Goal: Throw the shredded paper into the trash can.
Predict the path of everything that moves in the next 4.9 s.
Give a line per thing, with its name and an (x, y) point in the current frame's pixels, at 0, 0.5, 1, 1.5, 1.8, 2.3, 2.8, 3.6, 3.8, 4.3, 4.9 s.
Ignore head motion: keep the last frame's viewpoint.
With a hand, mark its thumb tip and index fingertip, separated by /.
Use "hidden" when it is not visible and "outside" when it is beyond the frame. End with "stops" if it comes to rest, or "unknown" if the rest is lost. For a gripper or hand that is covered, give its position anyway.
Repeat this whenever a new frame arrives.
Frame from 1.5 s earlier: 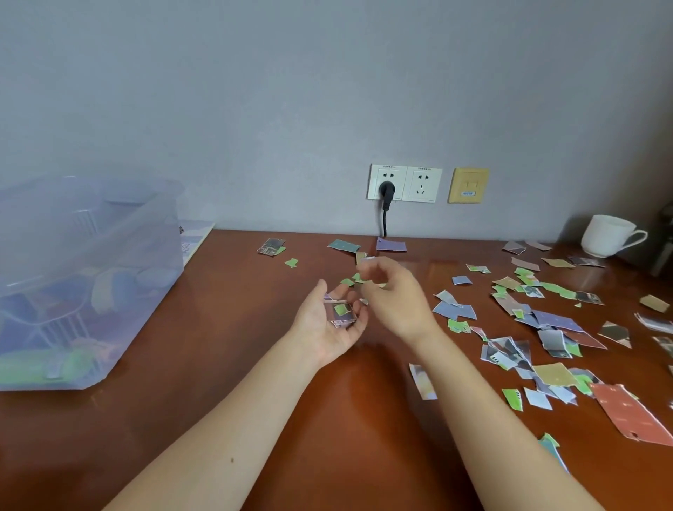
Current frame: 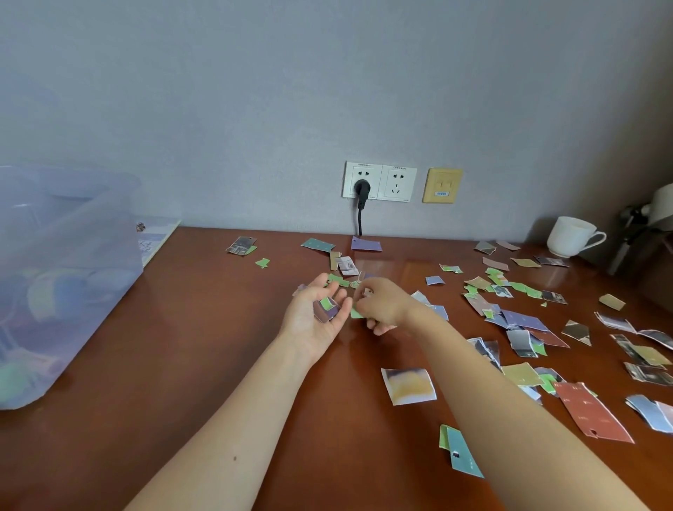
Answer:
bunch of purple paper scraps: (326, 308) (253, 325) outside outside outside outside outside hidden hidden hidden hidden
bunch of green and white paper scraps: (361, 310) (274, 323) outside hidden outside outside hidden hidden hidden hidden hidden
large teal paper piece: (462, 453) (462, 453) (462, 453) (462, 453) (462, 453) (462, 453) (462, 453) (462, 453) (462, 453) (480, 459) (487, 445)
left hand: (335, 294)/(332, 277) (254, 336)/(252, 296) outside outside outside outside outside (125, 449)/(153, 429) (303, 404)/(327, 395) (474, 441)/(478, 406) (484, 454)/(481, 424)
right hand: (364, 304)/(353, 302) (281, 321)/(271, 317) outside outside outside outside outside (211, 442)/(185, 430) (359, 414)/(344, 399) (468, 459)/(454, 418) (478, 460)/(473, 433)

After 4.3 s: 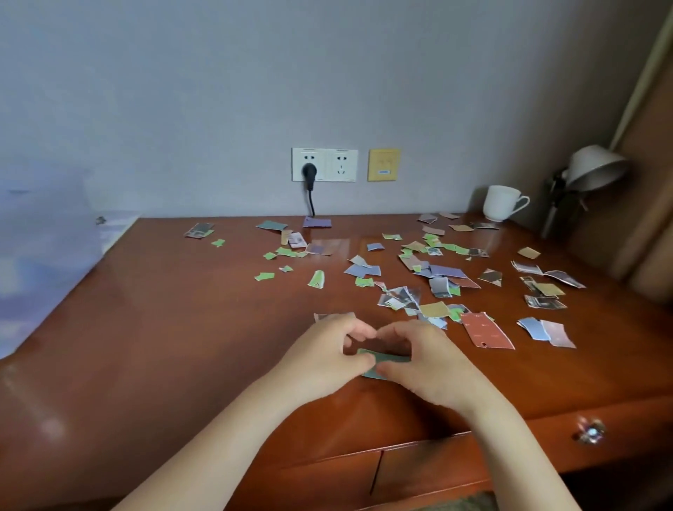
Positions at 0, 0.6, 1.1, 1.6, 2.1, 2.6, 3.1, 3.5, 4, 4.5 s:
large teal paper piece: (381, 363) (390, 354) (357, 291) (312, 299) (305, 292) (300, 287) (282, 269) (263, 286) (262, 281) (279, 284)
yellow and white paper piece: (324, 317) (324, 317) (324, 317) (335, 323) (340, 322) (299, 263) (271, 251) (273, 260) (262, 259) (275, 270)
green paper strip: (317, 279) (317, 279) (317, 279) (317, 279) (317, 279) (317, 279) (317, 279) (312, 280) (305, 281) (276, 261)
left hand: (375, 350)/(383, 326) (387, 362)/(388, 342) (354, 270)/(355, 273) (315, 273)/(318, 277) (304, 268)/(304, 264) (286, 263)/(290, 261) (265, 251)/(272, 242) (258, 249)/(265, 248) (253, 252)/(259, 251) (274, 257)/(287, 259)
right hand: (373, 366)/(367, 340) (383, 368)/(381, 349) (360, 288)/(348, 290) (340, 337)/(331, 310) (337, 318)/(342, 321) (304, 253)/(307, 251) (297, 244)/(297, 241) (310, 272)/(315, 261) (306, 275)/(296, 260) (278, 256)/(280, 250)

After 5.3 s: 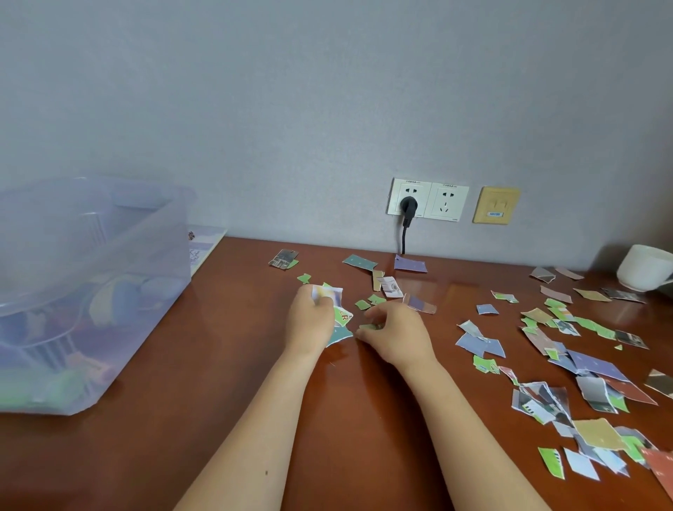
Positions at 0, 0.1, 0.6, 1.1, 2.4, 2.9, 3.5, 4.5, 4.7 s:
large teal paper piece: (340, 334) (342, 335) (351, 339) (351, 344) (362, 338) (356, 317) stops
yellow and white paper piece: (329, 297) (332, 298) (342, 300) (342, 305) (357, 319) (348, 286) (347, 285) hidden hidden
green paper strip: (342, 316) (344, 318) (354, 317) (354, 323) (361, 318) (355, 295) (354, 293) hidden hidden
left hand: (321, 299)/(330, 294) (323, 300)/(332, 296) (332, 301)/(343, 297) (339, 304)/(349, 302) (353, 305)/(358, 299) (341, 283)/(355, 279) (340, 282)/(353, 276) stops
right hand: (358, 330)/(363, 317) (363, 330)/(361, 319) (379, 302)/(380, 290) (383, 326)/(365, 323) (386, 296)/(373, 291) (378, 296)/(373, 290) (379, 305)/(373, 303) (383, 303)/(377, 299) (382, 307)/(380, 306)

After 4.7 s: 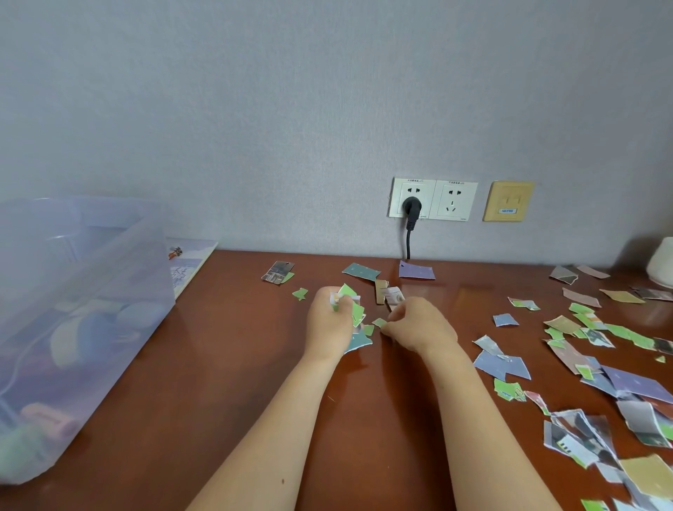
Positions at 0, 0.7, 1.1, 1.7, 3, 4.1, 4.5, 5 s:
large teal paper piece: (359, 340) (359, 339) (359, 338) (358, 343) (357, 345) (354, 338) (374, 340) (374, 327)
small green paper scraps: (374, 327) (372, 328) (372, 328) (369, 333) (365, 335) (360, 328) (367, 306) (369, 300)
left hand: (342, 295)/(353, 293) (343, 294)/(355, 292) (340, 294)/(353, 290) (342, 295)/(353, 293) (340, 296)/(344, 292) (335, 291)/(347, 288) (353, 289)/(367, 294) (372, 290)/(376, 294)
right hand: (387, 324)/(385, 322) (386, 324)/(377, 325) (392, 328)/(375, 325) (394, 318)/(374, 312) (360, 338)/(364, 332) (362, 327)/(366, 323) (371, 309)/(371, 307) (393, 282)/(384, 271)

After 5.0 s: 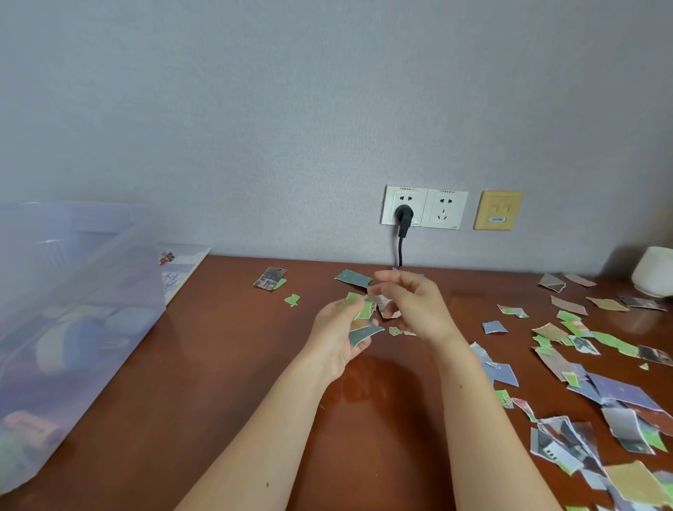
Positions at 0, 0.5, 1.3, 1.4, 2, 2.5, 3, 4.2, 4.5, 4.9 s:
small green paper scraps: (361, 307) (358, 307) (353, 306) (352, 305) (356, 306) (353, 307) (350, 306) (345, 300) stops
brown and purple paper piece: hidden hidden (384, 327) (386, 326) (376, 306) (376, 315) (374, 311) (351, 296) stops
white printed paper scrap: (386, 307) (386, 307) (386, 307) (386, 307) (386, 307) (386, 307) (386, 307) hidden hidden (367, 297)
left hand: (363, 297)/(367, 301) (365, 303)/(367, 297) (360, 303)/(357, 297) (360, 303)/(357, 297) (365, 304)/(369, 303) (359, 299)/(357, 299) (356, 299)/(357, 299) (347, 292)/(349, 294) stops
right hand: (384, 290)/(375, 278) (381, 326)/(404, 316) (381, 335)/(386, 315) (379, 340)/(379, 328) (380, 302)/(371, 311) (388, 339)/(386, 331) (388, 327)/(386, 326) (374, 294)/(385, 291) (372, 292)/(386, 290) (366, 292)/(367, 297)

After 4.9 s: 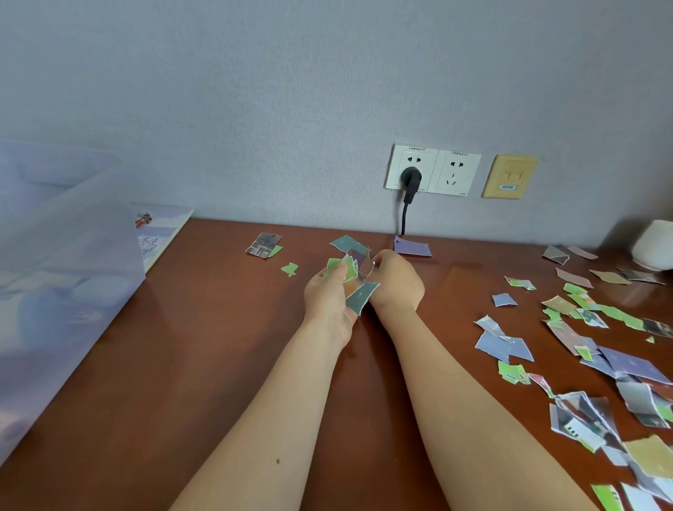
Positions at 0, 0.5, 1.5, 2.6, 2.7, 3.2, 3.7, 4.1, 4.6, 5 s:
large teal paper piece: (361, 296) (312, 323) hidden outside outside outside outside hidden hidden hidden
small green paper scraps: (341, 269) (297, 288) outside outside outside outside outside hidden hidden hidden
brown and purple paper piece: (360, 263) (315, 294) hidden hidden hidden hidden hidden hidden hidden hidden
white printed paper scrap: (373, 268) (332, 316) hidden outside outside outside outside hidden hidden hidden
left hand: (351, 264)/(354, 263) (310, 295)/(316, 291) unknown
right hand: (372, 262)/(372, 267) (332, 287)/(341, 309) unknown

